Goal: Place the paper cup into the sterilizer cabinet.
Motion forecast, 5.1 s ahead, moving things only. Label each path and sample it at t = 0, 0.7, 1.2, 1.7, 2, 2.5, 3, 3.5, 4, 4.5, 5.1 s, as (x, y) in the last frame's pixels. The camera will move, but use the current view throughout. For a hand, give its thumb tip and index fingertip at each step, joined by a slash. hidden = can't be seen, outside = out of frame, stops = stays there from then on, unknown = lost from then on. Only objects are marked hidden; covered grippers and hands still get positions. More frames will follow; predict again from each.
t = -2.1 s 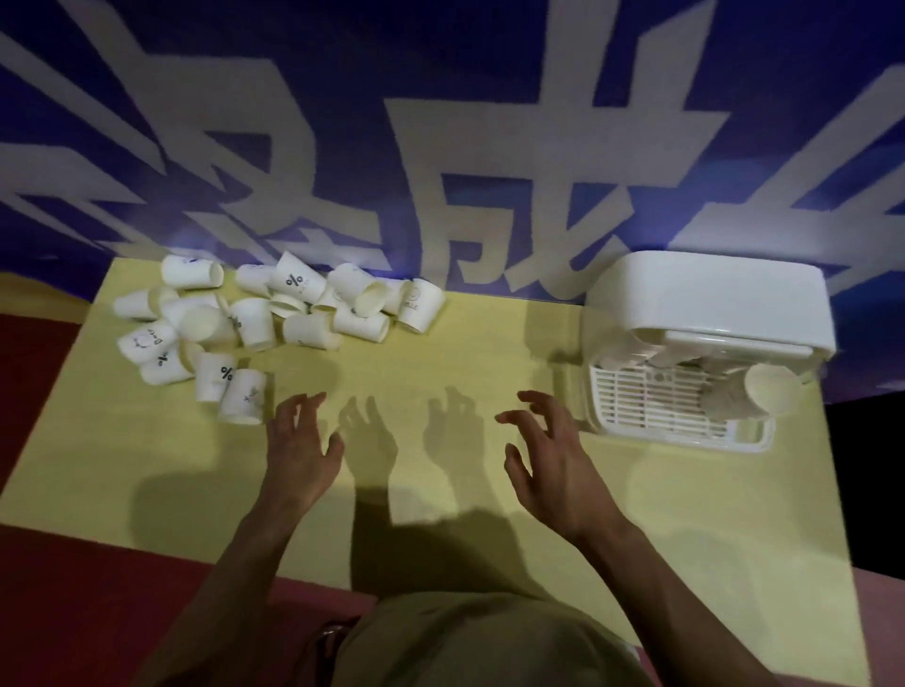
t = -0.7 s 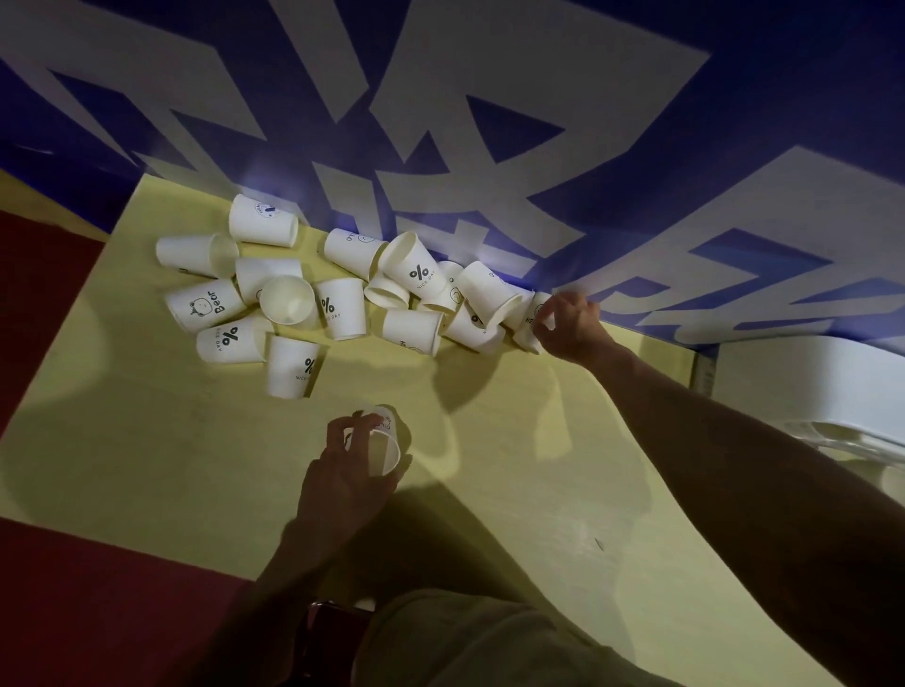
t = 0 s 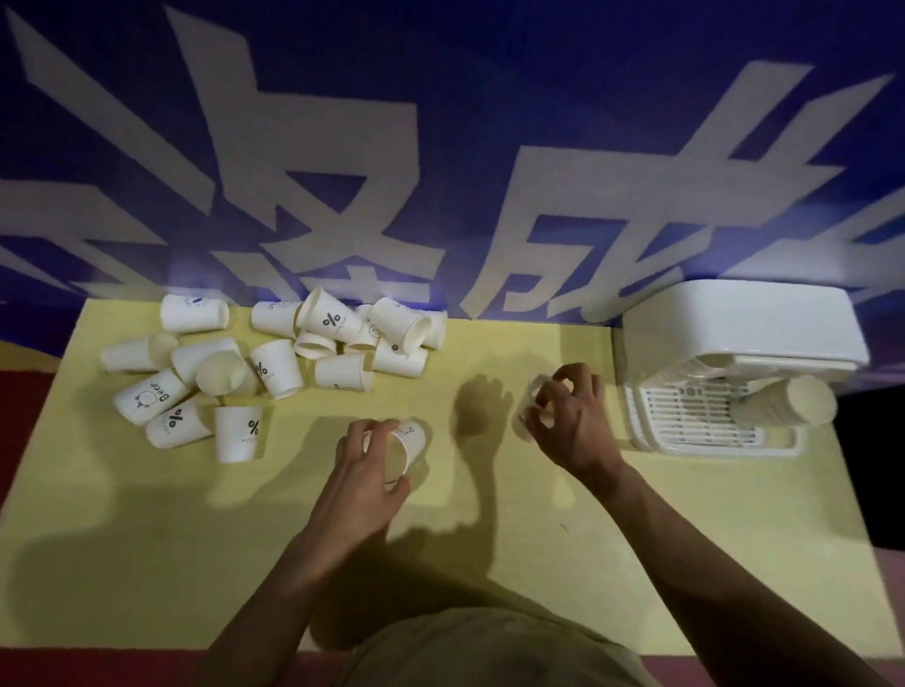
white paper cup with dark print: (397, 450) (771, 433) (786, 422) (743, 412) (739, 417) (752, 414) hidden hidden hidden hidden hidden
white paper cup with small lettering: (539, 405) (822, 494) (869, 484) (856, 471) (844, 474) (805, 436) (717, 413) stops
white paper cup with percent sign: (238, 433) (238, 433) (238, 433) (238, 433) (238, 433) (238, 433) (238, 433) (238, 433) (238, 431) (273, 445) (265, 502)
left hand: (407, 480)/(397, 424) (755, 454)/(765, 392) (772, 443)/(782, 391) (737, 435)/(746, 391) (735, 440)/(742, 396) (742, 450)/(740, 389) (684, 513)/(672, 462) (538, 519)/(525, 475) (257, 474)/(208, 436) (273, 458)/(251, 434) (277, 522)/(232, 464)
right hand: (536, 416)/(547, 399) (796, 482)/(803, 443) (853, 503)/(857, 450) (847, 491)/(862, 441) (842, 492)/(856, 443) (810, 462)/(823, 407) (719, 440)/(720, 390) (678, 470)/(687, 425) (467, 512)/(475, 461) (413, 457)/(421, 415) (380, 336)/(389, 327)

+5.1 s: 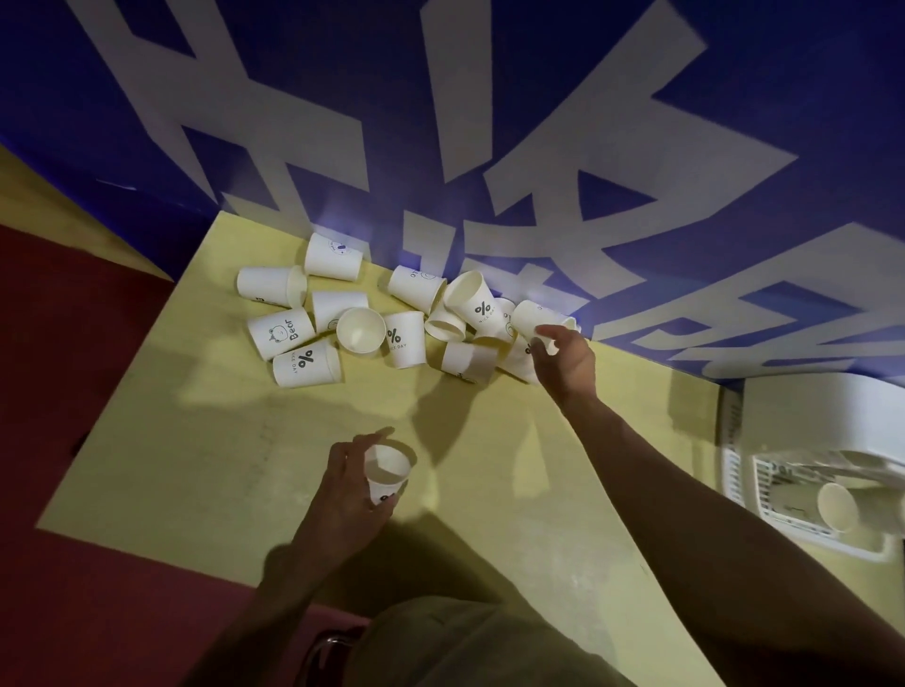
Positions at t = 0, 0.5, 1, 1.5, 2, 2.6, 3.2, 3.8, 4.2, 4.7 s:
white paper cup with percent sign: (385, 472) (464, 473) (666, 548) (878, 562) (897, 528) (838, 522) hidden hidden hidden hidden
white paper cup with small lettering: (542, 323) (614, 411) (740, 542) (875, 595) (901, 608) (899, 606) (883, 517) (818, 502) stops
left hand: (405, 498)/(383, 432) (473, 500)/(467, 428) (675, 578)/(678, 504) (889, 597)/(904, 535) (901, 556)/outside (848, 551)/(855, 502) (834, 561)/(843, 514) (763, 600)/(761, 551) (611, 538)/(612, 495) (328, 419)/(311, 369)
right hand: (534, 340)/(539, 332) (616, 440)/(662, 389) (753, 589)/(790, 527) outside outside outside (897, 552)/outside (822, 544)/(838, 495) (731, 567)/(726, 527) (541, 507)/(537, 478)

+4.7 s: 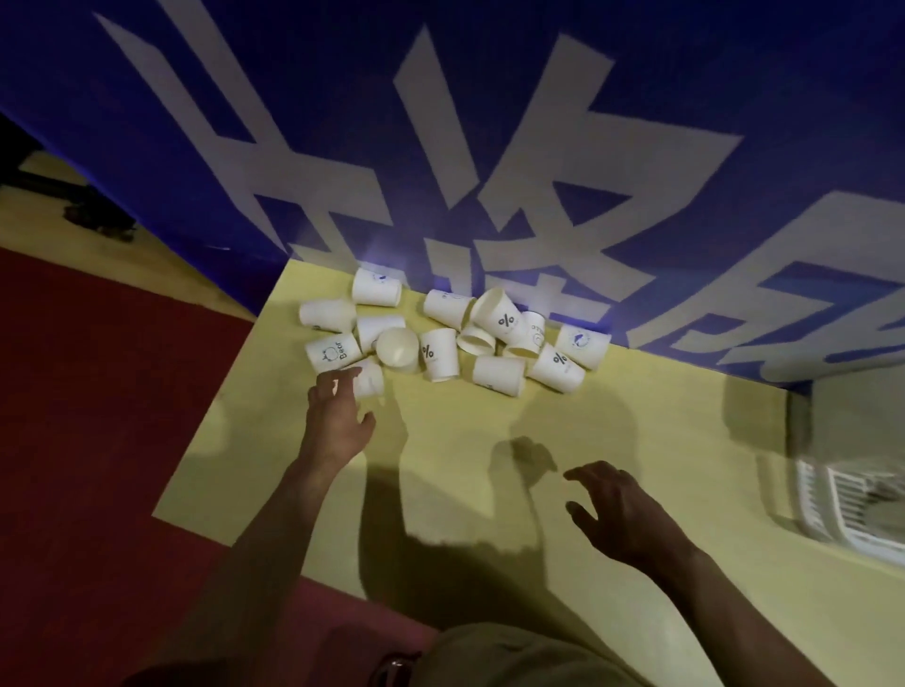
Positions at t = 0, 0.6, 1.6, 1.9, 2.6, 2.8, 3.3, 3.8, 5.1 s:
white paper cup with percent sign: (361, 380) (381, 395) (464, 406) (607, 438) outside outside outside outside hidden
white paper cup with HELLO smiley: (397, 348) (397, 348) (537, 385) (704, 480) outside outside outside outside outside
left hand: (369, 425)/(354, 381) (380, 420)/(376, 380) (473, 428)/(463, 369) (623, 468)/(616, 400) outside outside outside outside (898, 612)/(902, 559)
right hand: (566, 508)/(567, 483) (465, 399)/(462, 356) (537, 411)/(536, 350) (699, 511)/(717, 444) outside outside outside outside outside

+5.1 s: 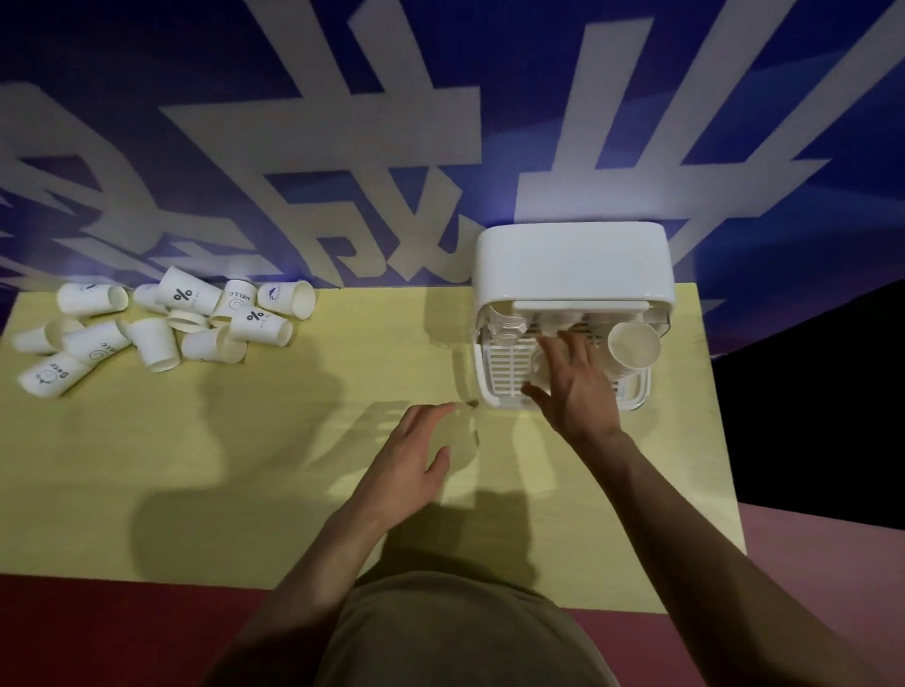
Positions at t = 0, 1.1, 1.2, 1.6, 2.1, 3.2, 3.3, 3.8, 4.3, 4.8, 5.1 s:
white paper cup with bear drawing: (52, 374) (52, 374) (58, 368) (53, 370) (49, 398) (427, 417) (481, 394) (565, 358) (561, 364) hidden hidden
white paper cup with faint lettering: (213, 344) (213, 344) (213, 344) (213, 344) (226, 366) (489, 449) (532, 436) (612, 420) (624, 383) (566, 364) (556, 360)
left hand: (446, 445)/(452, 401) (59, 405)/(26, 368) (58, 404)/(29, 364) (45, 380)/(43, 364) (41, 413)/(37, 389) (423, 441)/(422, 382) (479, 422)/(471, 354) (568, 387)/(566, 323) (568, 393)/(557, 328) (488, 411)/(473, 363) (451, 421)/(441, 382)
right hand: (528, 397)/(548, 346) (220, 380)/(216, 344) (215, 373)/(212, 335) (206, 369)/(203, 327) (238, 385)/(233, 352) (481, 462)/(495, 419) (528, 458)/(537, 411) (604, 436)/(636, 391) (621, 401)/(648, 351) (553, 389)/(566, 337) (539, 394)/(557, 342)

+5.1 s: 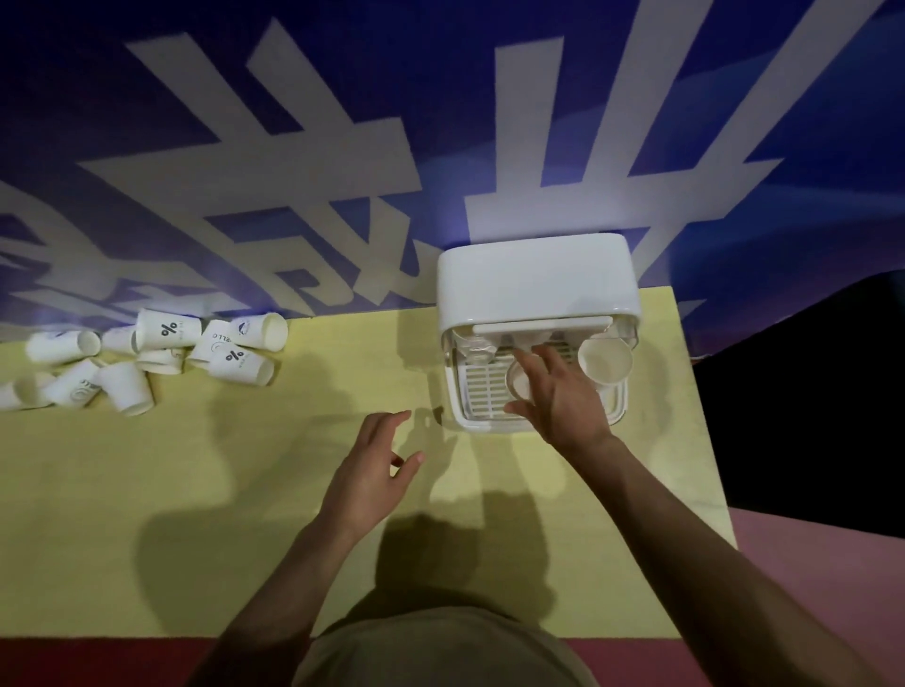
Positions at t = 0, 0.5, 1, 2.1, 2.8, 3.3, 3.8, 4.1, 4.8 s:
white paper cup with percent sign: (242, 364) (242, 364) (242, 364) (267, 434) (263, 432) (380, 483) (507, 466) (524, 458) (526, 419)
white paper cup with HELLO smiley: (213, 341) (213, 341) (213, 341) (228, 343) (207, 424) (317, 432) (482, 405) (493, 400) (492, 391)
left hand: (419, 453)/(408, 413) (317, 472)/(308, 436) (123, 430)/(112, 397) (222, 374)/(222, 346) (192, 448)/(183, 405) (305, 461)/(290, 403) (481, 433)/(475, 377) (493, 424)/(489, 375) (498, 419)/(484, 359)
right hand: (510, 417)/(526, 362) (406, 441)/(420, 383) (241, 441)/(249, 381) (250, 455)/(274, 420) (241, 461)/(262, 401) (361, 508)/(386, 455) (498, 490)/(524, 435) (519, 481)/(544, 428) (520, 445)/(537, 391)

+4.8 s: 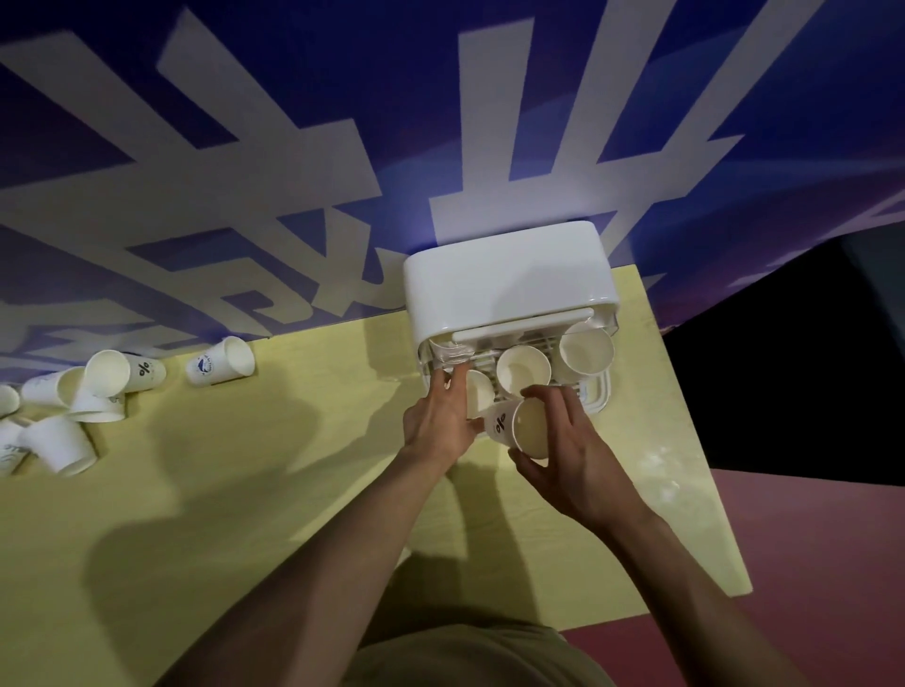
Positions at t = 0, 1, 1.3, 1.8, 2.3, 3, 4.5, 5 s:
white paper cup with percent sign: (518, 424) (468, 400) (471, 395) (463, 395) (474, 391) (474, 391) (474, 391) hidden
white paper cup with percent sign: (123, 373) (123, 373) (123, 373) (123, 373) (123, 373) (135, 377) (435, 417) (472, 398)
white paper cup with blue logo: (221, 361) (221, 361) (221, 361) (221, 361) (221, 361) (225, 361) (501, 470) (530, 464)
left hand: (485, 423)/(463, 362) (435, 438)/(429, 397) (429, 436)/(422, 392) (408, 446)/(401, 400) (183, 482)/(164, 443) (143, 385)/(117, 358) (446, 448)/(435, 386) (488, 428)/(482, 371)
right hand: (516, 452)/(527, 394) (465, 434)/(461, 381) (455, 428)/(468, 378) (451, 433)/(462, 381) (316, 487)/(325, 442) (214, 398)/(196, 342) (496, 503)/(513, 453) (541, 490)/(562, 433)

